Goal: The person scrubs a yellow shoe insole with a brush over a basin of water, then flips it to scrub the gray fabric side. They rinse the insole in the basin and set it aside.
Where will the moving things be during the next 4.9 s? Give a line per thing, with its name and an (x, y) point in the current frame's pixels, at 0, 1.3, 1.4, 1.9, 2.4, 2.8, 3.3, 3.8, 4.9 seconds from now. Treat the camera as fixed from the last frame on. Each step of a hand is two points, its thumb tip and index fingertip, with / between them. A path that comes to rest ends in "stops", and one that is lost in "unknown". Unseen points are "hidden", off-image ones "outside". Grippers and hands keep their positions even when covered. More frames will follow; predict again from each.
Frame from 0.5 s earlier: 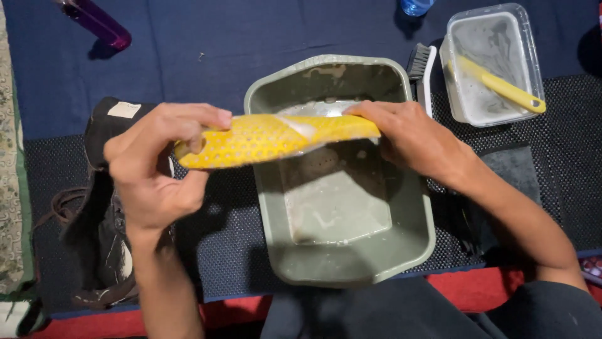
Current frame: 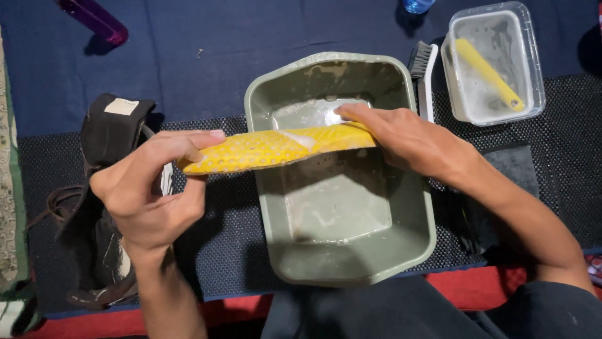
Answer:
yellow and gray shoe insole: (280, 148) (150, 85) (149, 99) (236, 133) (257, 135) stops
green plastic basin: (340, 174) (340, 174) (340, 174) (346, 168) (363, 132) (370, 134) (367, 119) (360, 126) outside
left hand: (196, 152)/(200, 158) outside outside (214, 56)/(219, 35) (241, 89)/(224, 54) (295, 149)/(285, 124) (295, 139)/(283, 127) (246, 140)/(239, 126) (303, 60)/(305, 59)
right hand: (406, 145)/(341, 111) (399, 160)/(412, 117) (411, 175)/(435, 111) (422, 176)/(432, 125) (436, 151)/(451, 102) (449, 155)/(472, 102) (442, 166)/(460, 116) (511, 176)/(528, 143) (454, 110)/(463, 56)

